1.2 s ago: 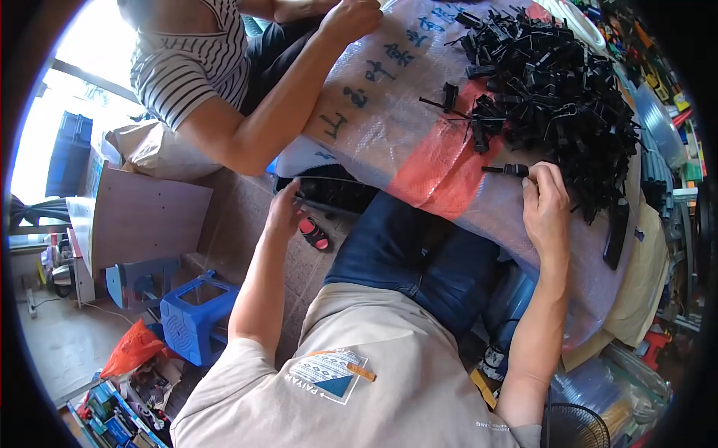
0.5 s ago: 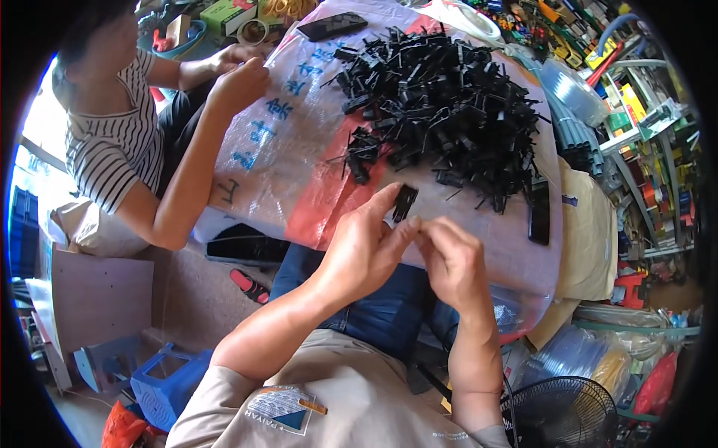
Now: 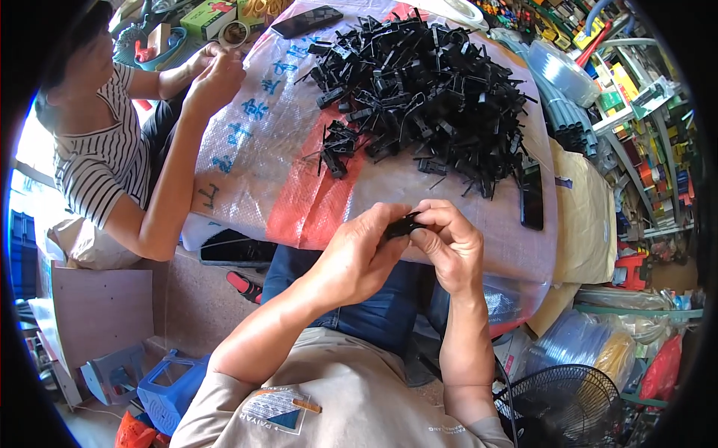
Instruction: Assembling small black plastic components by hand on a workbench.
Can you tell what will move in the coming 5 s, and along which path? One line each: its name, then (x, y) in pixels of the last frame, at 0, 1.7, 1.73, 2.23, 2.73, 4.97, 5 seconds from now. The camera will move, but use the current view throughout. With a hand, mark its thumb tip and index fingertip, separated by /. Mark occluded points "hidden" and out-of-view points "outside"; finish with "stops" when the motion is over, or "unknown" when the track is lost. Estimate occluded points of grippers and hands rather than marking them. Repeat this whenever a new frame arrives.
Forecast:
black plastic clip: (401, 226) (385, 221) (387, 216) (365, 204) hidden hidden hidden
black plastic clip: hidden hidden hidden (418, 193) (415, 209) hidden hidden
black plastic clip: hidden hidden hidden hidden (462, 190) (428, 211) (428, 211)
left hand: (402, 245)/(409, 214) (392, 234)/(388, 214) (390, 229)/(388, 211) (393, 209)/(391, 200) (411, 221)/(406, 206) (418, 218)/(417, 211) (417, 217)/(415, 210)
right hand: (414, 234)/(416, 221) (403, 229)/(404, 229) (407, 219)/(409, 216) (436, 189)/(429, 180) (431, 216)/(425, 200) (435, 220)/(428, 205) (433, 220)/(427, 206)

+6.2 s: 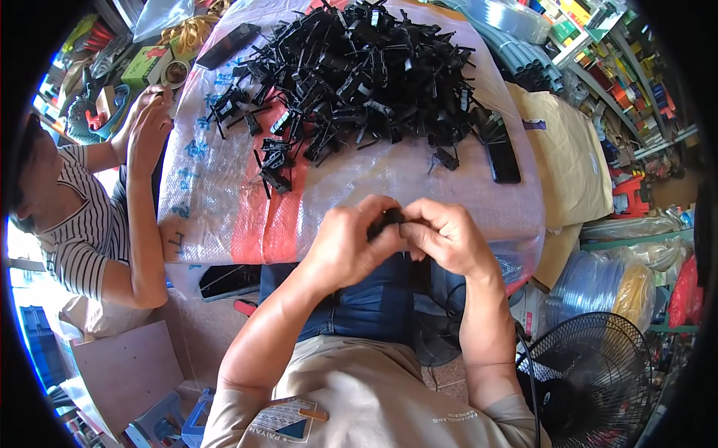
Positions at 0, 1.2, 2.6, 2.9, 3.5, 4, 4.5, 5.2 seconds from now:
black plastic clip: (445, 158) (386, 201) (354, 235) (304, 232) (225, 287) hidden hidden hidden
black plastic clip: hidden hidden hidden hidden (308, 176) (351, 185) (364, 235) (381, 223)
left hand: (393, 229)/(391, 207) (373, 211)/(372, 198) (356, 253)/(357, 229) (311, 244)/(309, 230) (214, 284)/(225, 256) (209, 292)/(213, 286) (336, 279)/(328, 237) (369, 236)/(369, 214)
right hand: (403, 230)/(400, 227) (392, 215)/(388, 194) (372, 241)/(366, 241) (322, 236)/(322, 233) (317, 183)/(313, 168) (364, 184)/(355, 175) (371, 206)/(376, 227) (402, 210)/(390, 213)

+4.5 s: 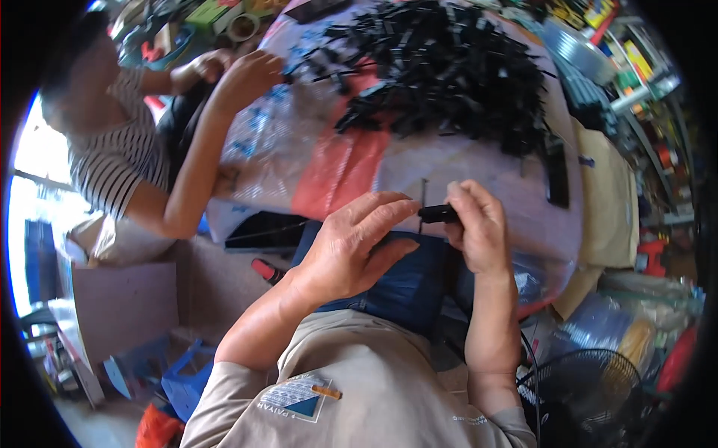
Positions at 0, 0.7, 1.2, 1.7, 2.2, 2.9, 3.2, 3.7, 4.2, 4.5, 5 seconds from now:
black plastic clip: (438, 213) (459, 204) (462, 212) (468, 214) (450, 208) (390, 177) (397, 172) hidden hidden hidden hidden
black plastic clip: hidden hidden hidden hidden hidden hidden (496, 173) (471, 180) (444, 187) (440, 219) (439, 220)
left hand: (407, 246)/(415, 202) (445, 213)/(450, 193) (455, 220)/(459, 216) (462, 209)/(468, 211) (458, 221)/(457, 194) (402, 156)/(403, 148) (403, 153)/(405, 147) (428, 186)/(433, 192) (447, 201)/(447, 179) (449, 230)/(446, 206) (435, 231)/(438, 219)
right hand: (452, 187)/(451, 208) (481, 198)/(467, 198) (469, 220)/(464, 209) (474, 221)/(470, 213) (461, 218)/(459, 213) (470, 143)/(481, 125) (510, 161)/(507, 131) (492, 176)/(492, 166) (460, 226)/(457, 214) (454, 217)/(458, 208) (448, 228)/(446, 219)

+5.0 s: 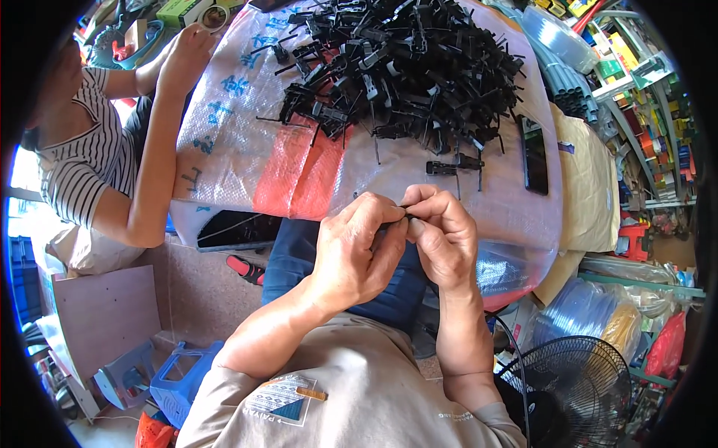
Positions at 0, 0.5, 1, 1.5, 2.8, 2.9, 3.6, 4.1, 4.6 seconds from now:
black plastic clip: (405, 214) (394, 197) (403, 239) (382, 208) hidden hidden hidden hidden hidden
black plastic clip: (440, 168) (440, 168) (440, 168) (437, 167) (415, 207) (419, 208) (425, 223) (419, 218) (372, 225)
black plastic clip: (468, 162) (468, 162) (468, 162) (468, 162) (468, 162) (468, 162) (468, 162) (468, 162) (469, 182)
left hand: (400, 228)/(402, 216) (382, 200)/(390, 180) (404, 255)/(406, 228) (378, 210)/(398, 190) (414, 217)/(413, 203) (415, 218)/(412, 208) (417, 224)/(418, 227) (415, 230)/(419, 211) (388, 183)/(382, 190)
right hand: (415, 223)/(412, 214) (411, 259)/(414, 239) (421, 247)/(420, 244) (440, 181)/(445, 165) (430, 214)/(430, 200) (431, 216)/(429, 202) (430, 234)/(427, 230) (437, 227)/(434, 218) (475, 185)/(472, 166)

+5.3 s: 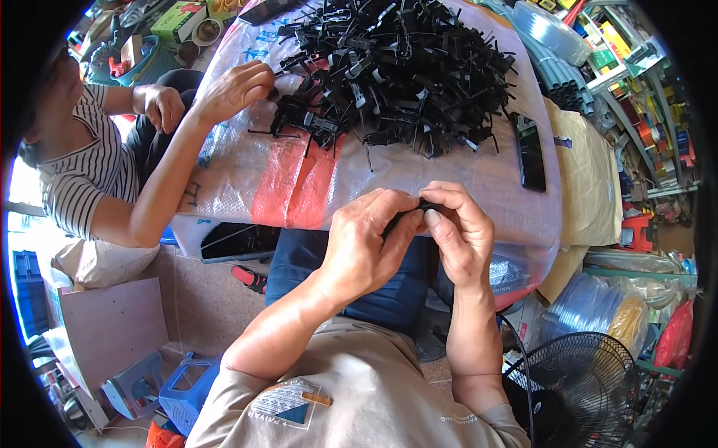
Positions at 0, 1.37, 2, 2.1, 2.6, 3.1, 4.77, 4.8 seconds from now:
black plastic clip: (422, 205) (332, 200) hidden hidden hidden hidden hidden hidden
black plastic clip: hidden hidden (391, 189) (391, 191) (401, 199) (402, 203) hidden hidden
left hand: (417, 219)/(413, 207) (329, 178)/(345, 167) (375, 207)/(368, 178) (390, 209)/(376, 182) (391, 211)/(394, 197) (390, 210)/(392, 209) (317, 272)/(321, 272) (326, 274)/(329, 264)
right hand: (432, 216)/(425, 200) (396, 156)/(392, 134) (411, 189)/(408, 182) (412, 191)/(405, 181) (416, 205)/(408, 192) (416, 209)/(407, 194) (433, 150)/(431, 127) (433, 154)/(435, 133)

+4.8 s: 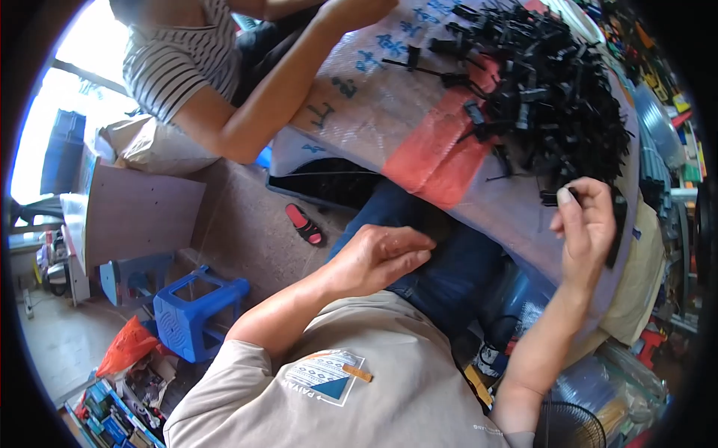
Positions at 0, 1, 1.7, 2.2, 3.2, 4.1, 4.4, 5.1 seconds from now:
black plastic clip: (555, 197) (512, 238) (486, 243) (451, 211) hidden hidden hidden hidden
black plastic clip: hidden (498, 159) (498, 159) (498, 160) (528, 216) (508, 203) (511, 228) (472, 185)
left hand: (425, 256)/(427, 247) (502, 247)/(502, 243) (485, 259)/(489, 239) (476, 179)/(479, 184) (515, 225)/(520, 212) (498, 203)/(502, 188) (503, 237)/(506, 221) (469, 176)/(488, 167)
right hand: (564, 194)/(571, 178) (514, 244)/(513, 228) (494, 254)/(492, 250) (515, 185)/(515, 176) (528, 226)/(533, 211) (517, 252)/(521, 233) (514, 234)/(512, 231) (520, 163)/(534, 163)

